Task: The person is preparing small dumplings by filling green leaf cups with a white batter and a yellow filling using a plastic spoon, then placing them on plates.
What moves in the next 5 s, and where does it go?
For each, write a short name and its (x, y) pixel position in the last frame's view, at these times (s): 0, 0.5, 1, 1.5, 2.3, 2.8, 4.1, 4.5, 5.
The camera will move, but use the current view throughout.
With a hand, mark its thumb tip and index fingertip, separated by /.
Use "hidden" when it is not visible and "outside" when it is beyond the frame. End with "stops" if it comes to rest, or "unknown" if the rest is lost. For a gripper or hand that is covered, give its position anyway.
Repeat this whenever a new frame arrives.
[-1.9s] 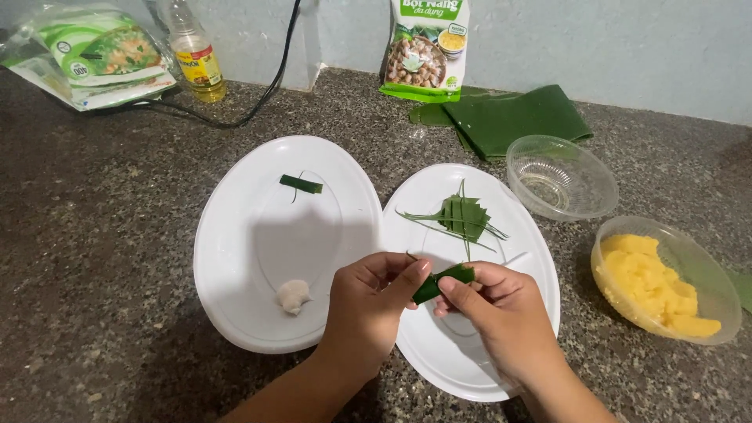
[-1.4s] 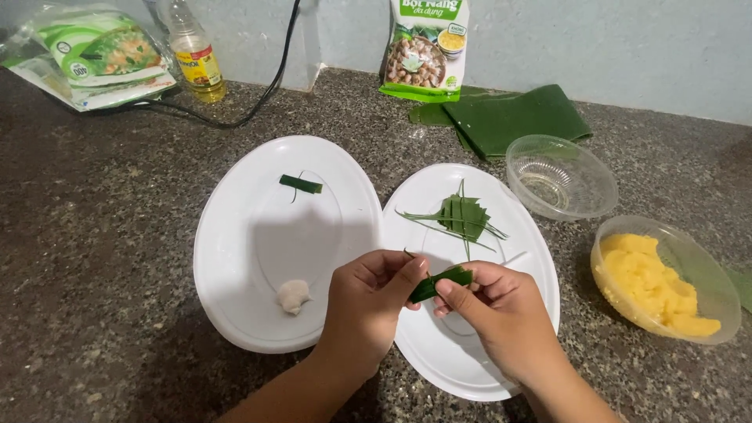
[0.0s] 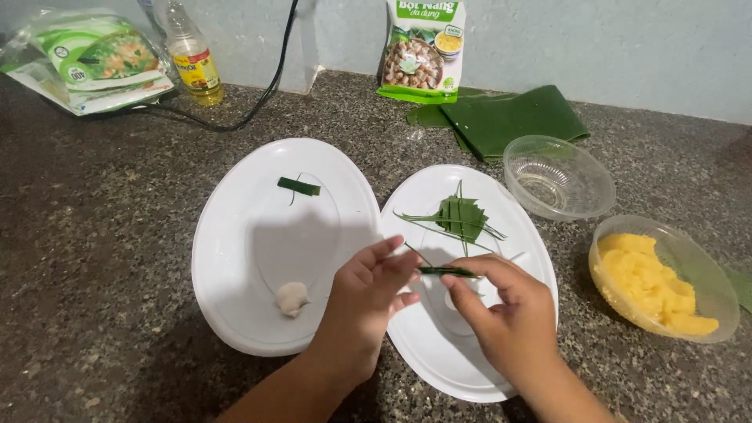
rolled banana leaf parcel with leaf tie: (445, 271) (437, 279) (440, 297) (441, 276) (440, 281) (439, 284) (427, 271) (429, 277) (446, 288)
left hand: (412, 259)/(403, 239) (429, 273)/(429, 277) (433, 290)/(435, 301) (434, 282)/(436, 280) (436, 278)/(438, 281) (435, 280)/(434, 280) (417, 259)/(423, 260) (422, 268)/(427, 268) (444, 291)/(446, 292)
right hand: (447, 282)/(447, 269) (452, 288)/(449, 282) (451, 281)/(442, 261) (459, 273)/(453, 274) (447, 284)/(451, 287) (450, 279)/(448, 282) (437, 312)/(428, 298) (437, 307)/(430, 293) (449, 282)/(453, 274)

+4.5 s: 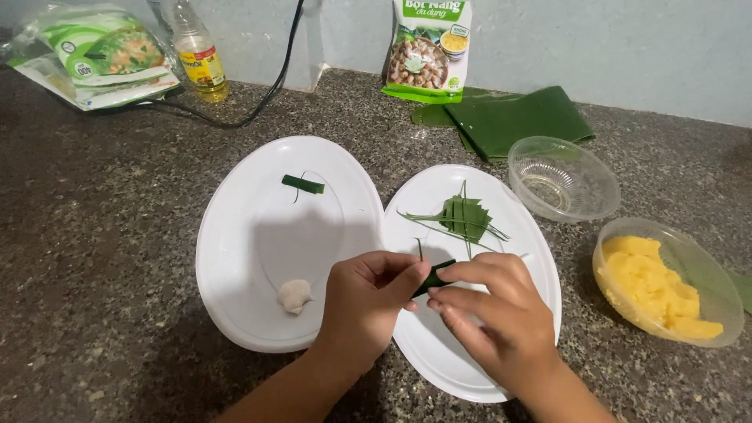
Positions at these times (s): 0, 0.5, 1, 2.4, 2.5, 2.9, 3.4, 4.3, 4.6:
rolled banana leaf parcel with leaf tie: (432, 277) (449, 288) (449, 286) (445, 292) (445, 292) (447, 292) (445, 284) (451, 284) (452, 285)
left hand: (425, 267)/(430, 268) (447, 291)/(448, 292) (444, 285)/(447, 286) (440, 284)/(439, 303) (439, 284)/(440, 302) (444, 286)/(446, 299) (441, 284)/(446, 292) (446, 297)/(450, 299) (447, 299)/(450, 298)
right hand: (439, 307)/(433, 293) (452, 282)/(456, 274) (458, 286)/(452, 275) (452, 302)/(451, 295) (463, 300)/(449, 292) (451, 305)/(453, 297) (452, 292)/(446, 277) (465, 289)/(460, 290) (465, 285)/(461, 274)

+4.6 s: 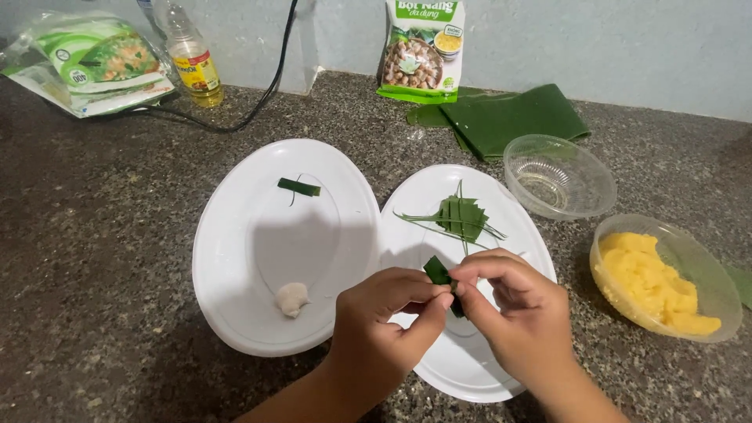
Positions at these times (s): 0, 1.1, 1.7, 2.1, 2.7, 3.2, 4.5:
left hand: (440, 300)/(444, 299) (447, 309)/(447, 290) (435, 291)/(440, 276) (443, 303)/(436, 301) (436, 306)/(431, 314) (428, 316)/(419, 330) (445, 298)/(444, 284)
right hand: (459, 285)/(455, 274) (463, 285)/(472, 276) (461, 287)/(471, 282) (463, 283)/(475, 276) (461, 287)/(473, 281) (463, 283)/(476, 281) (459, 281)/(487, 285)

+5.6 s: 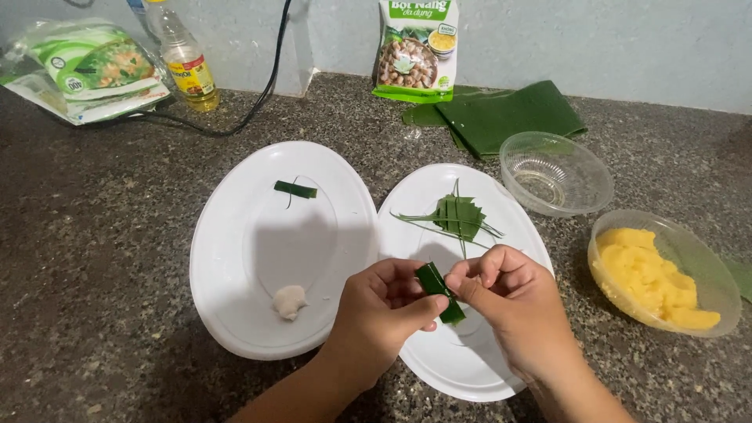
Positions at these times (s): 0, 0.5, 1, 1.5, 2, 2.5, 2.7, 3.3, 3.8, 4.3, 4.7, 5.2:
rolled banana leaf parcel with leaf tie: (439, 293) (439, 291) (430, 279) (424, 274) (431, 280) (442, 292) (446, 290) (446, 285) (446, 285) (438, 289) (436, 291) (437, 285)
left hand: (443, 300)/(434, 275) (441, 299)/(433, 275) (431, 288)/(422, 252) (424, 278)/(412, 247) (431, 283)/(420, 258) (439, 298)/(431, 265) (442, 298)/(433, 253) (440, 298)/(431, 250) (441, 301)/(432, 255) (432, 296)/(428, 262) (430, 296)/(424, 258) (433, 284)/(428, 257)
right hand: (456, 281)/(490, 289) (457, 283)/(490, 290) (459, 271)/(453, 259) (442, 288)/(443, 304) (447, 284)/(441, 275) (456, 278)/(453, 282) (459, 274)/(457, 280) (464, 266)/(452, 273) (457, 278)/(454, 282) (447, 286)/(448, 290) stops

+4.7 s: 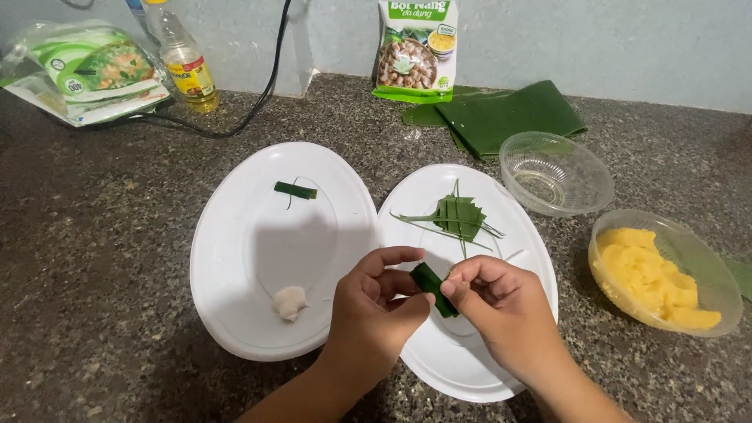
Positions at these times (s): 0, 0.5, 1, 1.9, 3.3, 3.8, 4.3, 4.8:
rolled banana leaf parcel with leaf tie: (436, 290) (437, 284) (442, 289) (415, 263) (291, 194) stops
small square banana leaf piece: hidden hidden hidden hidden hidden hidden (450, 212) (468, 192)
left hand: (430, 296)/(424, 258) (432, 283)/(428, 256) (434, 286)/(430, 286) (410, 268)/(408, 259) (292, 206)/(300, 179) (393, 262)/(397, 238) (376, 257)/(390, 248) (381, 263)/(395, 256)
right hand: (445, 285)/(445, 291) (446, 281)/(446, 286) (447, 276)/(444, 281) (448, 271)/(439, 263) (490, 235)/(473, 259) (493, 244)/(491, 237) (462, 214)/(466, 216) (480, 190)/(488, 196)

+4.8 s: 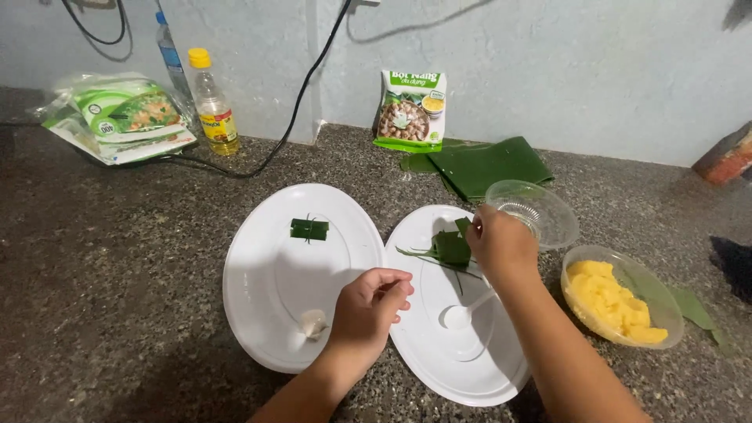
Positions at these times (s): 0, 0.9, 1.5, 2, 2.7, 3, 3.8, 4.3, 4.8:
small square banana leaf piece: (464, 229) (432, 280) (439, 290) (437, 288) (432, 285) (434, 291) (432, 292) (430, 284) (429, 287)
white plastic spoon: (471, 308) (471, 308) (487, 318) (483, 313) (498, 279) (602, 204) (602, 207) (508, 282) (514, 282)
left hand: (403, 286)/(411, 281) (419, 289)/(422, 286) (426, 295)/(428, 295) (426, 296)/(419, 303) (421, 287)/(420, 274) (419, 288)/(424, 278) (415, 290)/(422, 278) (411, 286)/(419, 271) (409, 288)/(418, 271)
right hand: (475, 227)/(481, 232) (477, 316)/(475, 300) (498, 310)/(492, 303) (500, 322)/(497, 323) (476, 287)/(465, 289) (589, 201)/(580, 200) (604, 201)/(597, 207) (482, 290)/(502, 281) (488, 285)/(508, 279)

